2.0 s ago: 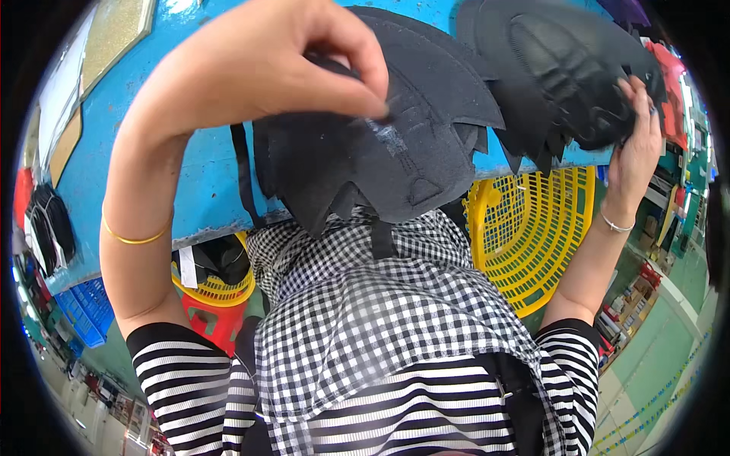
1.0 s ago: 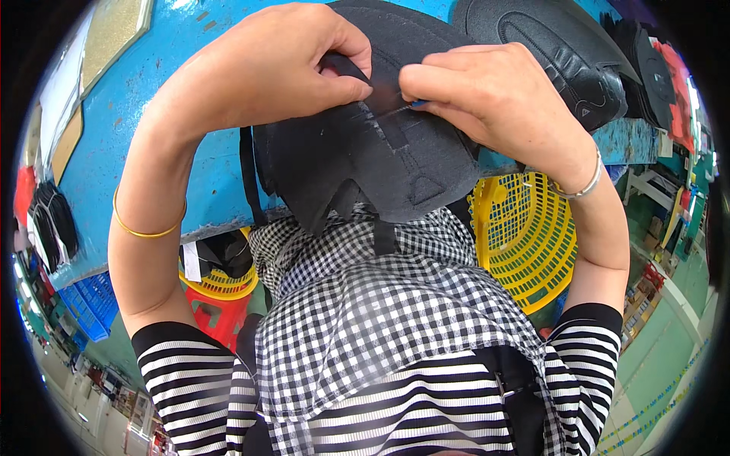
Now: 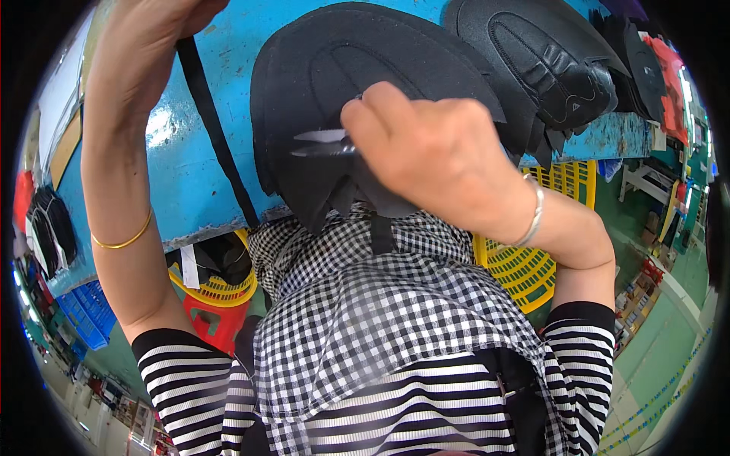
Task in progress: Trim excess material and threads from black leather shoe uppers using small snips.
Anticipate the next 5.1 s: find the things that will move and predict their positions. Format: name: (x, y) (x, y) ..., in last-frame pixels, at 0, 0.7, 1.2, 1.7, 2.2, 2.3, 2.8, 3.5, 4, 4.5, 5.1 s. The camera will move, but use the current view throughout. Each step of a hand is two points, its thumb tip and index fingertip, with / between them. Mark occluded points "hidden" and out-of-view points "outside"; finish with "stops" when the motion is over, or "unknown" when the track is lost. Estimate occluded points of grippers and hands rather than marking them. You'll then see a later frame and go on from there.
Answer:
blue-handled thread snips: (336, 142) (649, 103) (433, 117) (429, 78) (392, 119) (353, 140) hidden hidden (595, 72) (607, 60) (584, 97)
long black fabric tape: (213, 131) (253, 162) (254, 179) (254, 177) (249, 153) (241, 135) (247, 160) (238, 104) (238, 103) (239, 97) (244, 114)
black leather shoe upper: hidden (385, 116) (385, 116) (385, 116) (385, 116) (385, 116) (497, 2) (545, 26) (583, 48) stops
left hand: outside (370, 103)/(360, 95) (348, 85)/(325, 70) (359, 77)/(339, 68) (269, 29)/(274, 29) (244, 36)/(251, 35) (241, 86)/(245, 85) (263, 85)/(260, 89) (257, 87)/(255, 94) (254, 84)/(254, 84) (262, 101)/(258, 103)
right hand: (383, 139)/(384, 116) (649, 96)/(642, 74) (435, 120)/(439, 106) (419, 99)/(423, 77) (406, 131)/(402, 93) (388, 147)/(392, 126) outside (568, 20)/(580, 12) (494, 61)/(491, 35) (517, 38)/(517, 15) outside

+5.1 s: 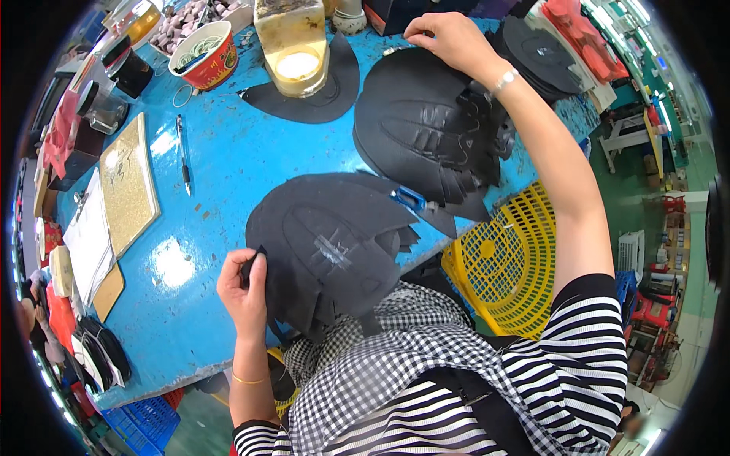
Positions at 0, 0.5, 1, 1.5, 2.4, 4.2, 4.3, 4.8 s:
blue-handled thread snips: (408, 198) (408, 198) (408, 198) (408, 198) (409, 206) (314, 247) (311, 240) (307, 247)
long black fabric tape: (249, 269) (268, 285) (277, 296) (278, 293) (241, 310) (261, 295) stops
small glue brush: (394, 50) (396, 28) (331, 39) (317, 60) hidden hidden hidden hidden
left hand: (257, 259)/(255, 260) (280, 274)/(275, 276) (294, 283)/(288, 285) (295, 281)/(289, 282) (206, 267)/(206, 257) (307, 237)/(300, 230) (304, 238)/(298, 233) (300, 226)/(294, 221)
right hand: (414, 38)/(409, 33) (410, 34)/(410, 29) (333, 30)/(332, 25) (322, 60)/(307, 52) (432, 213)/(440, 202) (346, 238)/(346, 222) (339, 235)/(345, 211) (338, 233)/(341, 213)

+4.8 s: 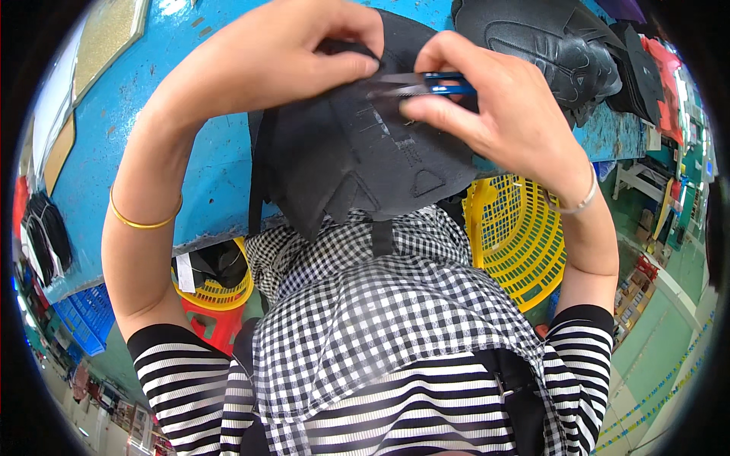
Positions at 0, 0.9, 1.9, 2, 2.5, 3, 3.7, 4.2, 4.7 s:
blue-handled thread snips: (427, 84) (638, 112) (409, 109) (426, 99) (430, 79) (397, 89) (406, 198) (548, 49) (553, 120)
long black fabric tape: (258, 165) (232, 163) (264, 197) (264, 197) (264, 197) (268, 203) (273, 196) (271, 190) (244, 143)
black leather shoe upper: (371, 119) (564, 78) (547, 63) stops
left hand: (361, 71)/(350, 64) (348, 79)/(333, 72) (357, 91)/(332, 75) (358, 91)/(335, 74) (348, 85)/(333, 70) (345, 83)/(332, 69) (344, 82)/(339, 68) (337, 79)/(331, 66) (238, 37)/(252, 37)
right hand: (421, 101)/(434, 77) (626, 104)/(616, 77) (423, 115)/(419, 99) (418, 112)/(422, 91) (422, 91)/(441, 74) (397, 102)/(413, 74) (426, 181)/(405, 169) (509, 48)/(535, 27) (516, 99)/(512, 79)

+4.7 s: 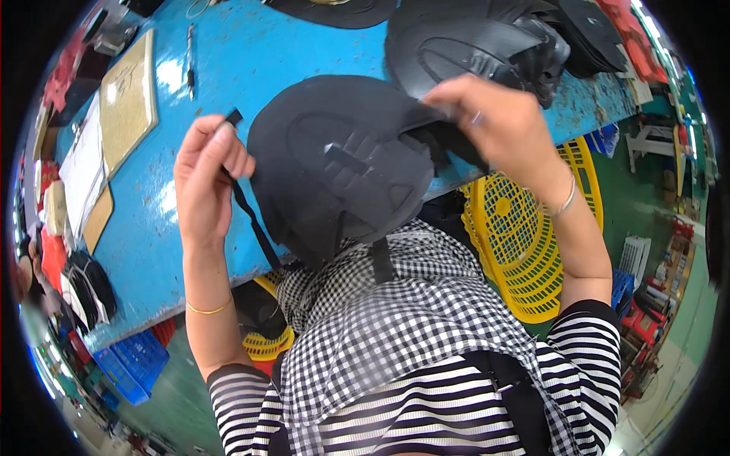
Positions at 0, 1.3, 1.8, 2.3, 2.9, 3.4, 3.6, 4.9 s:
blue-handled thread snips: (470, 116) (430, 119) (368, 135) (347, 126) (340, 176) (577, 62) (481, 110) (365, 146)
long black fabric tape: (244, 205) (260, 240) (264, 238) (266, 243) (205, 212) (256, 238) (262, 236) (263, 240)
black leather shoe upper: (342, 160) (454, 58) (454, 58) (454, 58) (454, 58) hidden hidden hidden
left hand: (222, 131)/(231, 128) (354, 157)/(345, 152) (323, 145)/(308, 138) (316, 140)/(309, 134) (161, 95)/(174, 86) (342, 172)/(335, 163) (345, 171)/(337, 158) (278, 115)/(281, 110)
right hand: (446, 111)/(435, 95) (424, 130)/(418, 120) (382, 135)/(373, 123) (343, 143)/(355, 117) (363, 172)/(338, 152) (584, 64)/(568, 51) (459, 117)/(456, 101) (361, 159)/(369, 137)

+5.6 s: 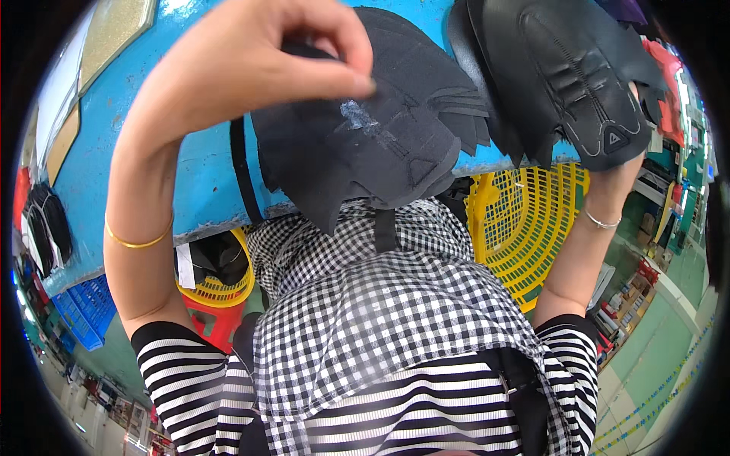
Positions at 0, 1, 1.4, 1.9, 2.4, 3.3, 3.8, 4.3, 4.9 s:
blue-handled thread snips: hidden (405, 113) (404, 124) (402, 123) (397, 94) (351, 197) (636, 107) (412, 116) (402, 77)
long black fabric tape: (241, 165) (250, 193) (254, 218) (258, 215) (265, 212) (194, 155) (234, 183) (250, 186) (259, 184)
black leather shoe upper: (570, 78) (529, 55) (529, 55) (529, 55) (529, 55) (529, 55) hidden hidden hidden
left hand: (354, 87)/(338, 81) (330, 106)/(318, 95) (343, 128)/(338, 109) (317, 116)/(305, 105) (326, 112)/(316, 102) (83, 62)/(111, 27) (346, 104)/(334, 98) (339, 99)/(316, 88) (326, 96)/(313, 85)
right hand: (629, 91)/(625, 70) (417, 112)/(416, 96) (419, 121)/(417, 109) (413, 121)/(406, 105) (396, 106)/(400, 80) (374, 175)/(368, 144) (636, 94)/(626, 81) (426, 117)/(424, 101) (394, 95)/(405, 68)

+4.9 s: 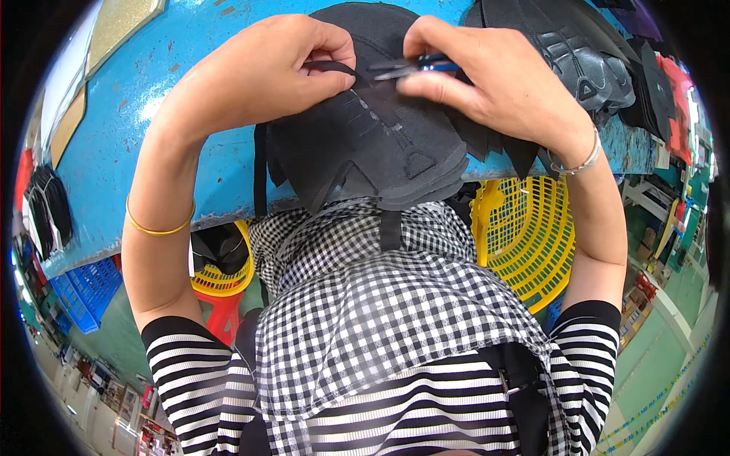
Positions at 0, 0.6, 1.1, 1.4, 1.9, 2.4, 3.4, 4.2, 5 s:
blue-handled thread snips: (420, 66) (342, 145) (546, 115) (619, 121) (438, 127) (413, 81) (362, 117) (498, 57) (542, 46)
long black fabric tape: (260, 165) (208, 132) (242, 157) (252, 166) (267, 173) (267, 175) (254, 181) (271, 132) (266, 118)
black leather shoe upper: (367, 109) (367, 109) (584, 74) (554, 72) (554, 72) (554, 72) (554, 72) hidden hidden
left hand: (339, 79)/(326, 68) outside (337, 55)/(326, 52) (380, 102)/(370, 93) (367, 87)/(343, 74) (360, 83)/(350, 67) (250, 120)/(251, 116) (292, 126)/(289, 126) (262, 113)/(272, 106)
right hand: (409, 84)/(423, 58) (370, 145)/(377, 124) (639, 101)/(629, 71) (623, 106)/(615, 85) (446, 124)/(443, 112) (412, 92)/(432, 68) (378, 119)/(392, 105) (504, 62)/(505, 32) (539, 45)/(537, 23)

